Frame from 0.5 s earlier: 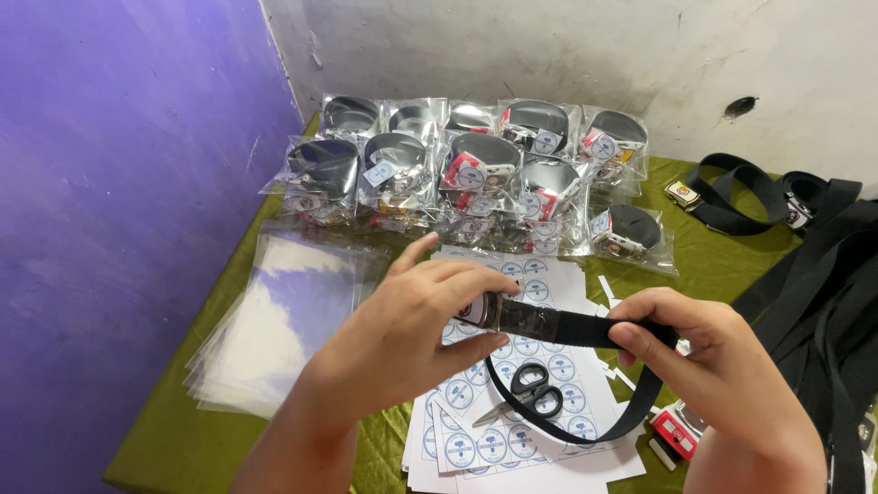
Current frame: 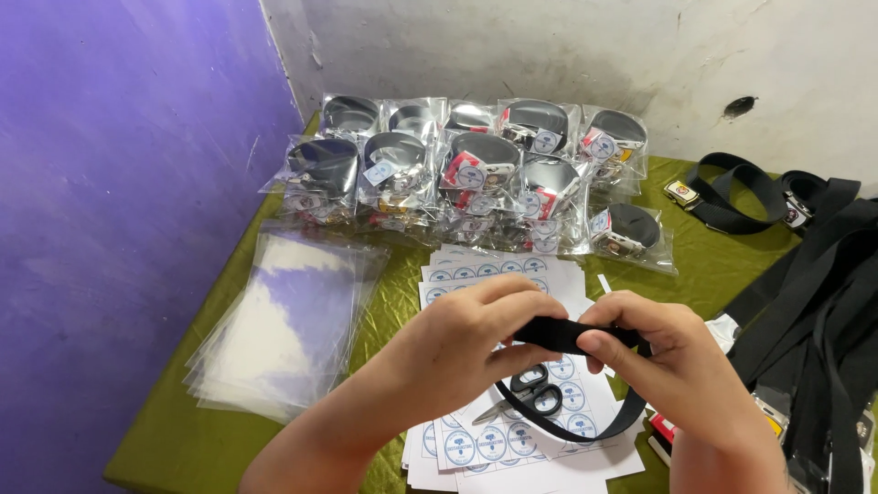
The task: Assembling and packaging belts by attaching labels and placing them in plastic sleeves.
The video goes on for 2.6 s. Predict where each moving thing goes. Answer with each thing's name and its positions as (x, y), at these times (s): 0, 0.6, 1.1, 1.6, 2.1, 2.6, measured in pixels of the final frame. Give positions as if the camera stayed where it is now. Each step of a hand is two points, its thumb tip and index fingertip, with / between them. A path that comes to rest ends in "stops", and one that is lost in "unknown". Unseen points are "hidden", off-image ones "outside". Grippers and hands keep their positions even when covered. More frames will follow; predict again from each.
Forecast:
black belt with metal buckle: (565, 336) (557, 322) (550, 350) (552, 332) (543, 354) (538, 318)
left hand: (540, 361)/(555, 322) (476, 330)/(496, 290) (533, 355)/(521, 340) (477, 327)/(472, 316) (520, 368)/(518, 346) (443, 303)/(445, 296)
right hand: (591, 343)/(585, 346) (618, 329)/(608, 333) (572, 355)/(565, 352) (618, 332)/(609, 339) (568, 358)/(561, 361) (632, 331)/(623, 334)

